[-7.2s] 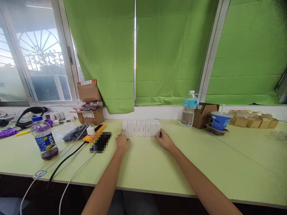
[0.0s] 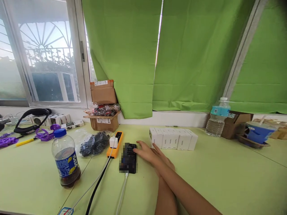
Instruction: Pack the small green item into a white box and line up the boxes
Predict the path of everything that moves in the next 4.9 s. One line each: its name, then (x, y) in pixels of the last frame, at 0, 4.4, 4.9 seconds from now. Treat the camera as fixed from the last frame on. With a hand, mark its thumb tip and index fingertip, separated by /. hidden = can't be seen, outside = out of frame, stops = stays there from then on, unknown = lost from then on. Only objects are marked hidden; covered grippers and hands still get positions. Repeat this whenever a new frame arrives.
right hand: (136, 151)/(138, 143) (133, 143)/(134, 140) (158, 159)/(154, 155)

